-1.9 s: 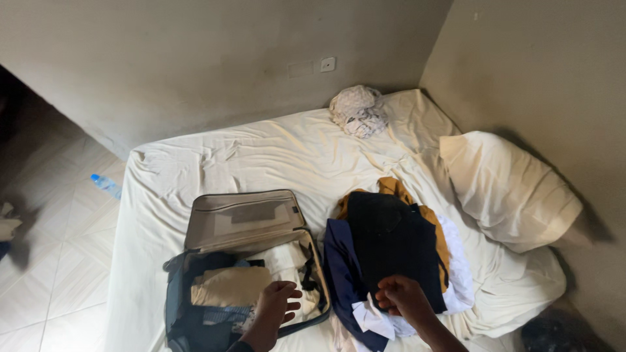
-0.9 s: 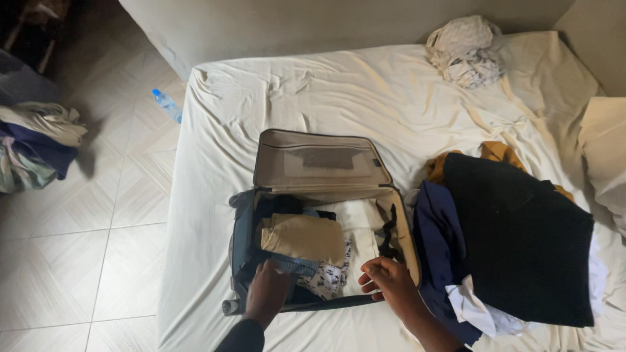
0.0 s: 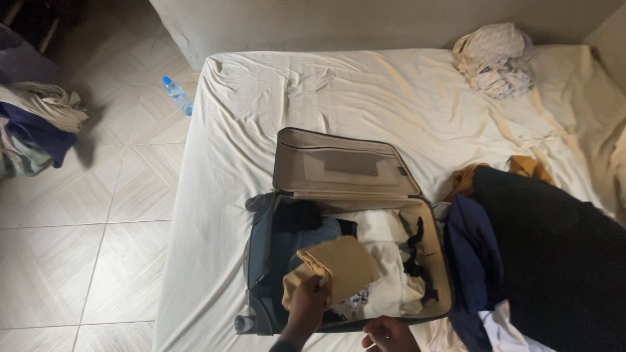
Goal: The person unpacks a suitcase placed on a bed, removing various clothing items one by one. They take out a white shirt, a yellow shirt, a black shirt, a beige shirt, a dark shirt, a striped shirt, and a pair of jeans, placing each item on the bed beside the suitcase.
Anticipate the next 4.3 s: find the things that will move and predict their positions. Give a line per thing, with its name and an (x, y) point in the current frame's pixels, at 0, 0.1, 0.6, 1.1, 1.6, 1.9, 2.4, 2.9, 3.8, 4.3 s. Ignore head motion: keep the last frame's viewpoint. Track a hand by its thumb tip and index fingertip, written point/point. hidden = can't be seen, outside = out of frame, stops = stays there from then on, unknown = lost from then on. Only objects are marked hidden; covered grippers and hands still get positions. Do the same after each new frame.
beige garment: (333, 269) (332, 274) (339, 274) (360, 245) (423, 232) (449, 230) (464, 276) (556, 320) outside outside
left hand: (324, 287)/(325, 283) (328, 289)/(326, 279) (368, 325)/(367, 301) (340, 272)/(328, 251) (246, 263)/(226, 268) (451, 332)/(410, 306) (478, 292)/(464, 283) (518, 213)/(515, 230) (479, 290)/(453, 275) (549, 205)/(503, 216)
right hand: (363, 327)/(360, 326) (364, 324)/(362, 327) (360, 283)/(368, 277) (406, 222)/(396, 239) (489, 183)/(476, 175) (513, 164)/(495, 161) (527, 207)/(501, 202) outside/(571, 259) outside outside

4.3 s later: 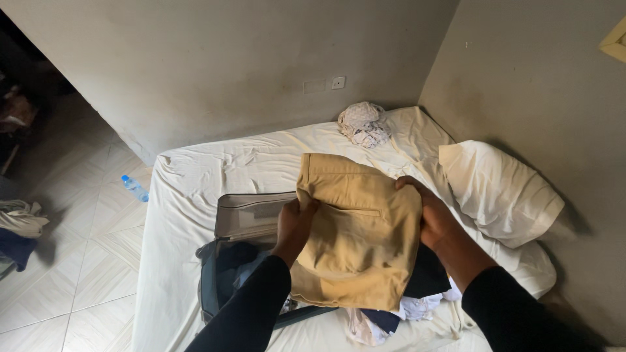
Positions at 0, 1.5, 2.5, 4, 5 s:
beige garment: (355, 233) (393, 233) (443, 206) (431, 218) (422, 257)
left hand: (315, 202)/(310, 212) (319, 208)/(315, 190) (518, 131)/(497, 131) (443, 145)/(446, 144) (328, 231)/(334, 233)
right hand: (404, 185)/(398, 186) (486, 155)/(463, 157) (532, 129)/(505, 122) (541, 175)/(492, 180) (436, 212)/(432, 215)

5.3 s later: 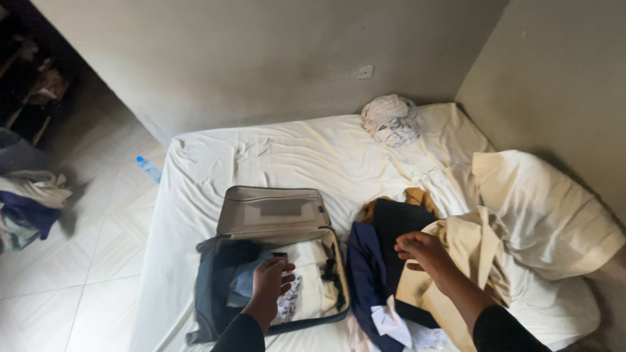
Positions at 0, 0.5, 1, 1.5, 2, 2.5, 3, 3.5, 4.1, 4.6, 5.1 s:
dark shirt with gold embroidery: (240, 254) (240, 254) (240, 254) (240, 254) (240, 254) (235, 253) (221, 269) (239, 283) (178, 264) (182, 253) (187, 255)
left hand: (283, 263)/(286, 260) (229, 291)/(226, 284) (209, 311)/(207, 305) (235, 316)/(231, 313) (234, 309)/(230, 303) (234, 311)/(232, 306) (226, 313)/(224, 307) (238, 291)/(225, 300) (179, 264)/(201, 264) (195, 247)/(196, 235) (168, 274)/(177, 251)
right hand: (402, 240)/(399, 242) (290, 269)/(289, 271) (264, 299)/(262, 298) (265, 300)/(264, 298) (246, 275)/(248, 268) (250, 259)/(248, 258) (235, 277)/(236, 277) (235, 233)/(237, 229) (183, 210)/(191, 204) (150, 198)/(171, 184) (205, 222)/(217, 212)

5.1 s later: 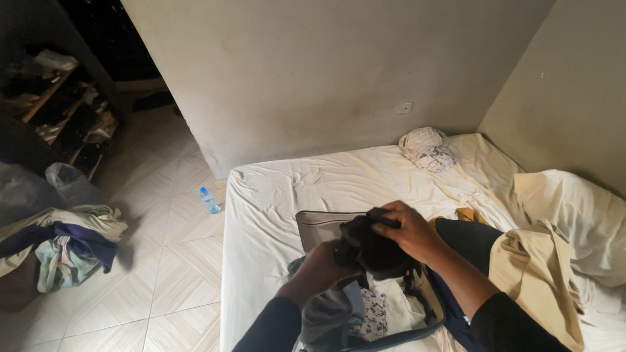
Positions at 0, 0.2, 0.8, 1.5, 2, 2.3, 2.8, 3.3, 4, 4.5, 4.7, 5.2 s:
dark shirt with gold embroidery: (364, 256) (375, 250) (379, 279) (452, 274) (437, 270) (421, 293) (411, 258) (445, 264) (437, 251) (433, 220) (436, 227) (450, 233)
left hand: (358, 272)/(353, 253) (341, 294)/(342, 273) (398, 233)/(399, 226) (381, 261)/(372, 257) (420, 206)/(413, 209) (425, 200)/(420, 207) (366, 179)/(366, 184) (440, 225)/(424, 217) (433, 188)/(401, 173) (345, 213)/(346, 204) (349, 185)/(345, 180) (342, 188)/(337, 182)
right hand: (374, 228)/(375, 220) (400, 209)/(401, 202) (394, 254)/(373, 227) (453, 218)/(437, 202) (457, 235)/(444, 220) (442, 250)/(427, 208) (422, 220)/(421, 218) (424, 172)/(418, 188) (439, 173)/(429, 183) (515, 111)/(506, 113) (512, 126)/(511, 129) (509, 180)/(485, 174)

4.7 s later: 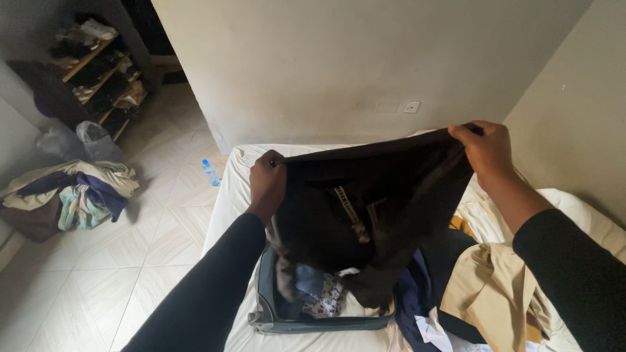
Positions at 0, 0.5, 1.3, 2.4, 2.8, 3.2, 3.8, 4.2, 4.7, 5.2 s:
dark shirt with gold embroidery: (362, 215) (374, 224) (342, 238) (395, 262) (438, 273) (469, 305) (483, 292) (453, 272) stops
left hand: (283, 164)/(284, 160) (284, 168)/(281, 161) (326, 182)/(328, 194) (376, 155)/(394, 159) (403, 232)/(427, 252) (469, 259)/(476, 264) (491, 257)/(485, 252) (444, 278)/(440, 275) (359, 290)/(358, 286) (322, 291)/(315, 287)
right hand: (453, 129)/(454, 133) (429, 179)/(421, 173) (358, 192)/(360, 188) (427, 248)/(416, 248) (480, 242)/(467, 242) (513, 264)/(491, 263) (541, 245)/(532, 247) (502, 273)/(499, 271) (444, 289)/(438, 286) (379, 283)/(374, 282)

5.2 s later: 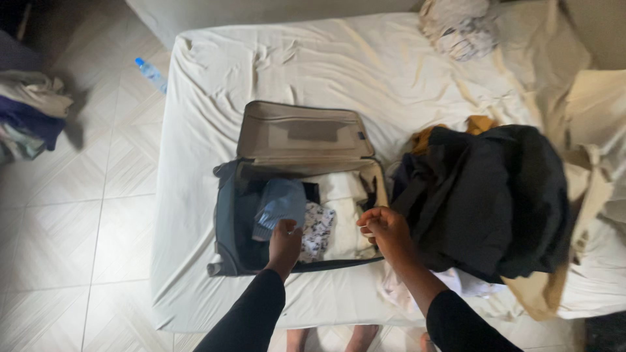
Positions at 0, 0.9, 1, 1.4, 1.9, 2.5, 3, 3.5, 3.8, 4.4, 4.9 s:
blue striped shirt: (280, 205) (284, 204) (279, 203) (269, 211) (294, 224) (266, 202) (301, 204) (283, 214) (276, 247) (280, 254) (324, 260)
left hand: (300, 228)/(293, 222) (279, 212)/(279, 213) (286, 215)/(284, 210) (301, 222)/(297, 206) (277, 214)/(279, 208) (241, 192)/(235, 181) (241, 181)/(262, 181) (240, 174)/(248, 170) (247, 149)/(280, 153) (290, 216)/(325, 171) (241, 195)/(250, 170)
right hand: (370, 221)/(363, 220) (339, 254)/(336, 253) (338, 254)/(334, 253) (304, 203)/(311, 209) (299, 203)/(306, 222) (338, 225)/(350, 225) (326, 206)/(326, 196) (315, 165)/(308, 170) (302, 166)/(306, 170) (332, 173)/(342, 190) (443, 175)/(436, 185)

